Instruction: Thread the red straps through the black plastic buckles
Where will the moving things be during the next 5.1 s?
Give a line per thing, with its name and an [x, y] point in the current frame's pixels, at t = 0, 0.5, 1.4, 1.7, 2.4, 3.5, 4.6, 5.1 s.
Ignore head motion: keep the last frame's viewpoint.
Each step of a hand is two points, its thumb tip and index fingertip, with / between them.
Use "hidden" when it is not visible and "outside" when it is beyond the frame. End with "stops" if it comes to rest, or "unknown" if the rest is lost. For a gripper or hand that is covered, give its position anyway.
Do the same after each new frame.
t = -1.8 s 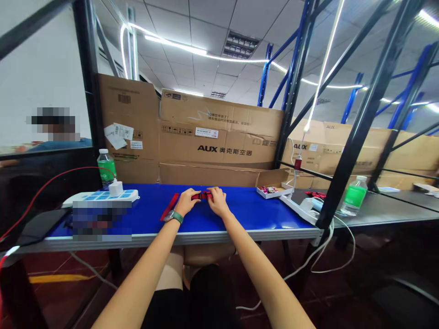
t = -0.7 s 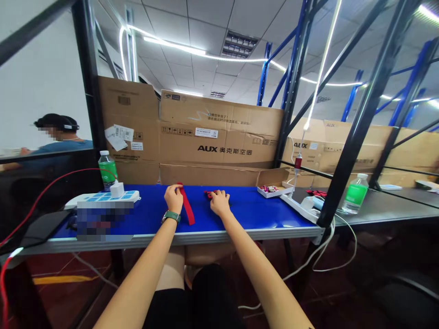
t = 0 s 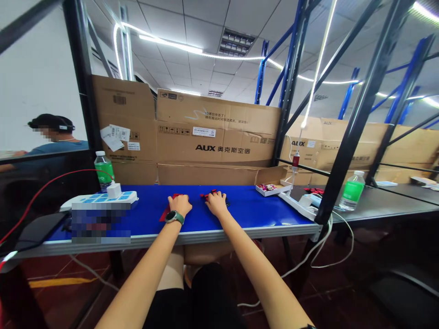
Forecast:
red strap: hidden [205, 199] [209, 200] [203, 200] [198, 192] [193, 213] [183, 199] [179, 199]
left hand: [186, 203]/[188, 202] [198, 204]/[206, 200] [200, 204]/[205, 200] [199, 202]/[203, 199] [189, 189]/[193, 184] [191, 197]/[192, 192] [187, 203]/[189, 197] [201, 202]/[207, 192]
right hand: [207, 202]/[210, 197] [211, 199]/[207, 197] [222, 191]/[221, 187] [207, 200]/[206, 193] [208, 199]/[211, 197] [215, 195]/[215, 191] [220, 192]/[219, 193] [209, 194]/[208, 196]

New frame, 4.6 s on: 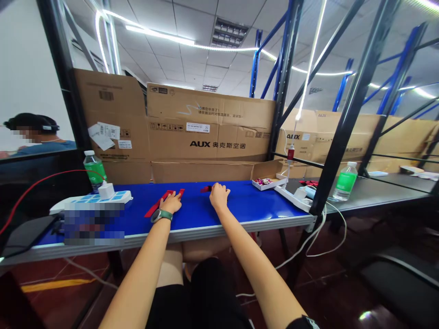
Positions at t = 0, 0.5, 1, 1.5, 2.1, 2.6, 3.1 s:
red strap: [206, 189] [199, 193] [199, 196] [195, 194] [193, 191] [185, 190] [192, 208]
left hand: [183, 200]/[185, 193] [196, 198]/[202, 188] [199, 199]/[202, 193] [198, 197]/[197, 190] [187, 188]/[188, 186] [172, 181]/[164, 179] [189, 195]/[187, 194]
right hand: [216, 188]/[214, 189] [205, 190]/[204, 192] [204, 188]/[204, 192] [205, 194]/[203, 184] [197, 196]/[199, 193] [207, 192]/[207, 189] [201, 197]/[198, 195]

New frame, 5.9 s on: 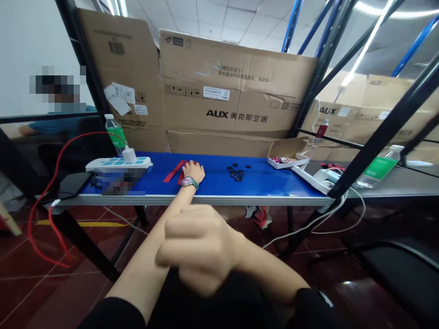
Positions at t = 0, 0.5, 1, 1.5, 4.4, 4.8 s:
red strap: [185, 165] [195, 164] [195, 162] [194, 164] [189, 167] [194, 163]
left hand: [202, 166]/[198, 166] [201, 170]/[199, 167] [201, 169]/[198, 168] [208, 168]/[209, 168] [204, 168]/[205, 166] [200, 169]/[200, 167]

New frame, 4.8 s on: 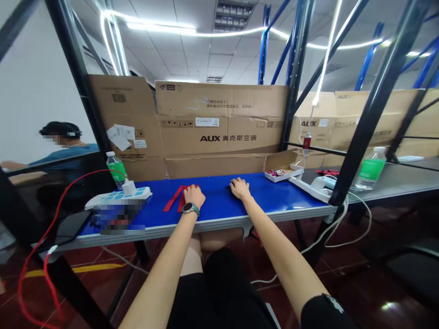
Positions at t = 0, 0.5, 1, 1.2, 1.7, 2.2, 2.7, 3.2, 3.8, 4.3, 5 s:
red strap: [192, 187] [211, 188] [208, 192] [207, 193] [214, 184] [212, 186] [209, 187] [210, 188] [213, 192] [211, 193] [210, 201]
black plastic buckle: hidden hidden [203, 181] [199, 184] [202, 185] [201, 187] [202, 186] [206, 187] stops
left hand: [199, 192]/[198, 190] [211, 192]/[212, 191] [205, 182]/[206, 182] [199, 183]/[202, 182] [202, 185]/[203, 183] [202, 187]/[203, 185] [203, 187]/[202, 185] [207, 189]/[207, 186] stops
right hand: [231, 182]/[230, 181] [230, 186]/[228, 184] [212, 182]/[207, 180] [204, 197]/[202, 194] [212, 185]/[215, 182] [212, 186]/[214, 182] [211, 187]/[211, 186] [210, 188]/[210, 187] [211, 186]/[210, 189] [216, 186]/[214, 184] [213, 186]/[209, 186]

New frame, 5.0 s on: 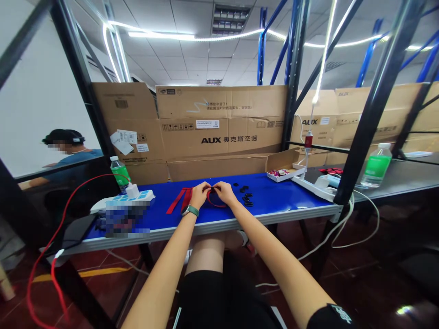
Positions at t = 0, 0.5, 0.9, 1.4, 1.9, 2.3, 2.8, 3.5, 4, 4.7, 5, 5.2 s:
red strap: [213, 203] [215, 202] [213, 205] [209, 196] [209, 193] [220, 194] [215, 193] [215, 194] [214, 198] [214, 193] stops
black plastic buckle: hidden hidden hidden hidden hidden hidden [221, 186] [218, 184] [218, 185] [215, 191] stops
left hand: [209, 189]/[212, 189] [210, 189]/[213, 189] [205, 188]/[209, 187] [198, 186]/[200, 185] [192, 190]/[193, 187] [214, 195]/[217, 193] [208, 192]/[208, 193] [215, 195]/[215, 192] [216, 198]/[217, 197] [211, 193]/[213, 191] [210, 194]/[213, 187] [210, 194]/[213, 188]
right hand: [215, 188]/[211, 189] [217, 187]/[213, 184] [211, 190]/[212, 184] [208, 195]/[210, 188] [222, 192]/[215, 192] [232, 190]/[234, 186] [225, 186]/[222, 183] [219, 183]/[217, 183] [221, 186]/[217, 182] [214, 192]/[216, 189] stops

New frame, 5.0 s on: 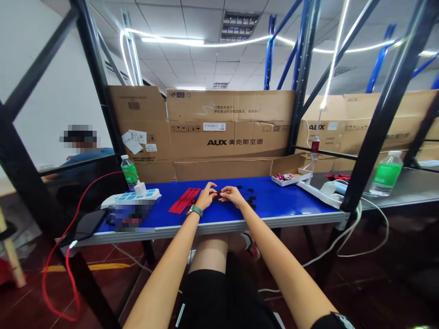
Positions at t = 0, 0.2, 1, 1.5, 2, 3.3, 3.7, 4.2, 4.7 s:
right hand: [219, 195]/[221, 192] [219, 195]/[221, 192] [224, 191]/[224, 192] [237, 186]/[235, 184] [220, 191]/[216, 189] [222, 192]/[221, 194] [221, 192]/[217, 194] [219, 191]/[219, 189] [222, 188]/[224, 189]

